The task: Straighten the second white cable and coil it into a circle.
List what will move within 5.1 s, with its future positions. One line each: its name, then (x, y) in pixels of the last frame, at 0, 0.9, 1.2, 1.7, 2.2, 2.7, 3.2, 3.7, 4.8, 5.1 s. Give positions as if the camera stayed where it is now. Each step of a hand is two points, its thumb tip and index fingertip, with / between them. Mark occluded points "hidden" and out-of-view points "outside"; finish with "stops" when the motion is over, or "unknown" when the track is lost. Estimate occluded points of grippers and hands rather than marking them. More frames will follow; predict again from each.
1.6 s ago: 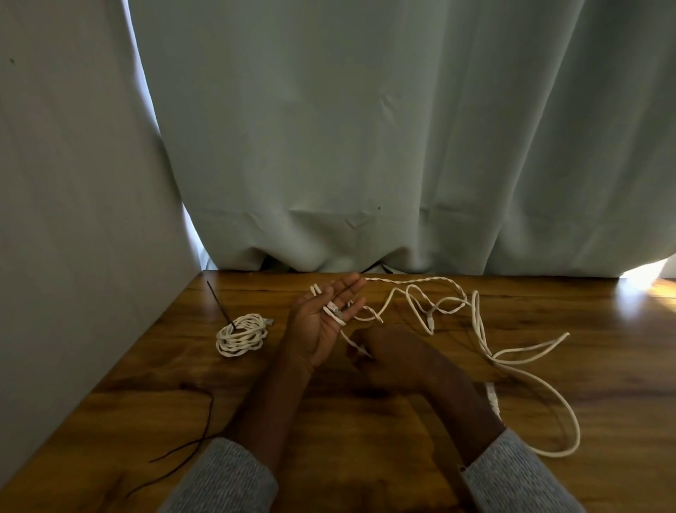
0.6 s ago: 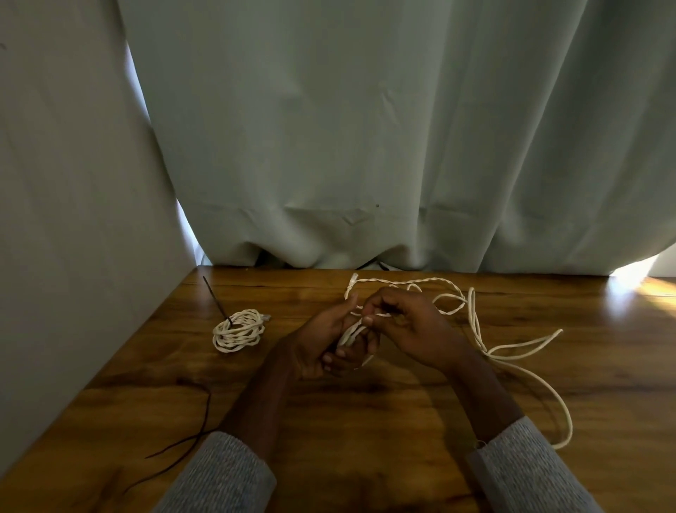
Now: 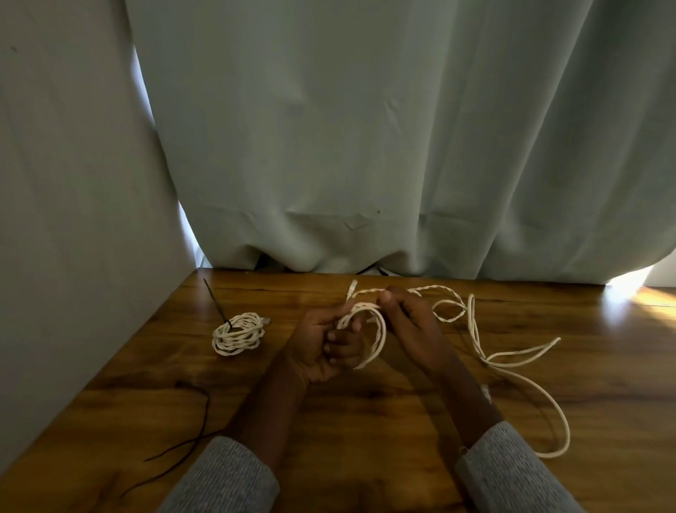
white twisted cable: (365, 317) (329, 286) (319, 294) (350, 311) (361, 330) (356, 305) (335, 291) (337, 302) (334, 276) (350, 289)
left hand: (362, 301)/(370, 326) (305, 263)/(331, 255) (305, 264)/(319, 256) (346, 290)/(355, 299) (356, 293)/(373, 339) (345, 277)/(380, 293) (330, 269)/(352, 261) (346, 285)/(347, 267) (319, 282)/(335, 285) (337, 292)/(344, 305)
right hand: (383, 290)/(375, 314) (341, 338)/(337, 335) (333, 350)/(344, 348) (351, 323)/(352, 314) (371, 312)/(374, 299) (385, 296)/(374, 305) (353, 338)/(347, 291) (349, 379)/(331, 350) (401, 290)/(398, 299) (417, 284)/(416, 289)

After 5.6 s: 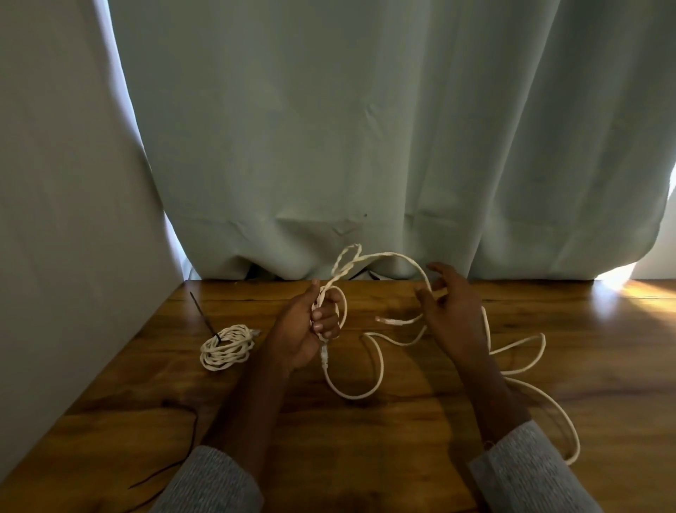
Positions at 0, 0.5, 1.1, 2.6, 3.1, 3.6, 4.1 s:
white twisted cable: (336, 291) (349, 314) (350, 320) (356, 337) (353, 326) (367, 326) (370, 336)
left hand: (319, 279)/(341, 299) (345, 294)/(348, 314) (346, 296)/(347, 321) (354, 308)/(353, 336) (352, 300)/(355, 330) (364, 313)/(374, 331) (378, 317)/(382, 337)
right hand: (416, 284)/(425, 264) (364, 289)/(365, 311) (355, 295)/(352, 319) (402, 305)/(412, 307) (391, 311)/(394, 302) (428, 260)/(418, 260) (381, 294)/(380, 261)

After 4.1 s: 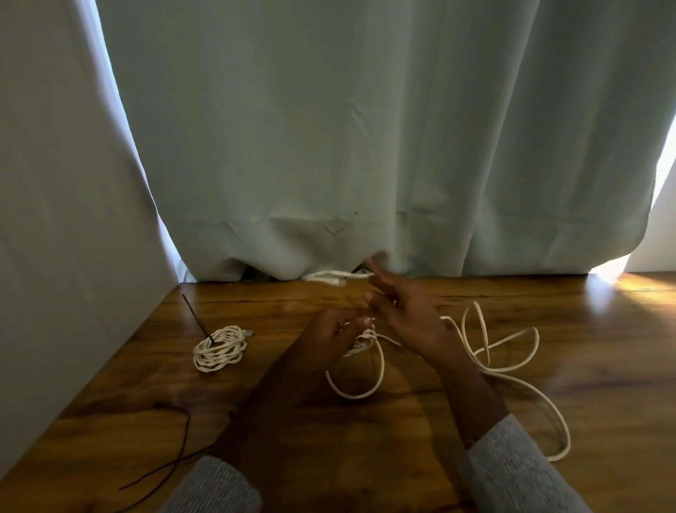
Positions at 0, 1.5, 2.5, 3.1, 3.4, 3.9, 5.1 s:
white twisted cable: (360, 334) (326, 248) (334, 276) (366, 322) (361, 322) (347, 323) (338, 303)
left hand: (368, 315)/(373, 335) (298, 236)/(322, 228) (332, 277)/(342, 280) (357, 293)/(378, 316) (365, 307)/(373, 320) (339, 304)/(364, 323) (317, 274)/(351, 290)
right hand: (371, 292)/(369, 259) (361, 277)/(351, 252) (350, 363)/(328, 332) (377, 281)/(371, 302) (369, 277)/(358, 297) (362, 277)/(357, 296) (368, 319)/(356, 287)

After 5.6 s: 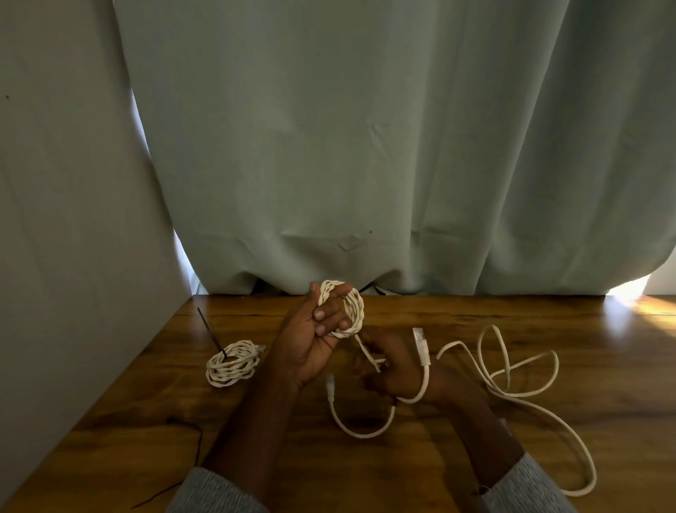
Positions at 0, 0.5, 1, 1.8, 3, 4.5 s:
white twisted cable: (342, 309) (332, 306) (319, 301) (360, 318) (377, 346) (367, 344)
left hand: (320, 285)/(354, 289) (339, 287)/(345, 294) (298, 282)/(323, 280) (369, 315)/(375, 323) (377, 321)/(385, 341) (364, 317)/(370, 329)
right hand: (368, 377)/(356, 353) (352, 381)/(339, 339) (382, 366)/(368, 348) (365, 329)/(361, 351) (389, 300)/(398, 311) (377, 312)/(362, 338)

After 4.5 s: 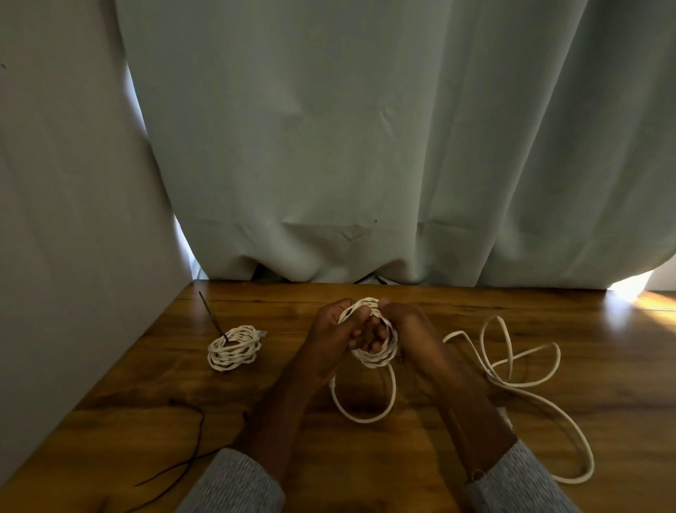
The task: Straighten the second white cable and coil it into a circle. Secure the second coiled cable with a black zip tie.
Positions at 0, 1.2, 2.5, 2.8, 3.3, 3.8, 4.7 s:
white twisted cable: (370, 332) (376, 329) (121, 415) (148, 401) (226, 340) (298, 323) (316, 329)
black zip tie: (187, 461) (187, 461) (174, 492) (192, 464) (285, 350) (311, 328) (295, 306)
left hand: (367, 305)/(373, 317) (380, 318)/(384, 326) (53, 378)/(82, 419) (86, 365)/(117, 399) (178, 313)/(206, 332) (258, 310)/(275, 318) (305, 305)/(321, 309)
right hand: (380, 300)/(365, 326) (386, 283)/(370, 318) (223, 456)/(214, 446) (230, 431)/(220, 425) (312, 341)/(309, 351) (327, 337)/(334, 338) (315, 339)/(319, 338)

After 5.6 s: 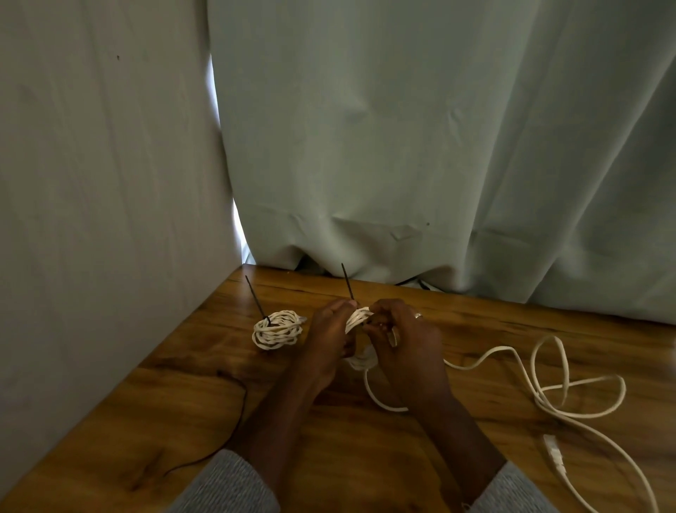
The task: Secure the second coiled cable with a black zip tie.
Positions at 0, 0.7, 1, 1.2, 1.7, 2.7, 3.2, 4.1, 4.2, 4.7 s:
white twisted cable: (361, 333) (378, 356) (382, 354) (385, 356) (382, 348) (390, 350) (389, 352) (384, 356) (383, 355) (388, 350)
black zip tie: (351, 293) (382, 308) (391, 320) (394, 321) (384, 316) (391, 321) (392, 322) (386, 334) (387, 334) (404, 315)
left hand: (355, 303)/(365, 311) (382, 311)/(391, 325) (381, 309)/(389, 324) (392, 313)/(396, 325) (383, 312)/(390, 312) (392, 316)/(399, 318) (394, 317)/(401, 320) (392, 320)/(399, 324) (394, 320)/(399, 323) (405, 330)/(397, 318)
right hand: (367, 326)/(369, 307) (382, 318)/(377, 310) (391, 314)/(390, 308) (393, 317)/(392, 310) (395, 310)/(398, 295) (398, 314)/(399, 304) (398, 313)/(400, 303) (395, 310)/(392, 303) (400, 308)/(396, 304) (418, 295)/(414, 297)

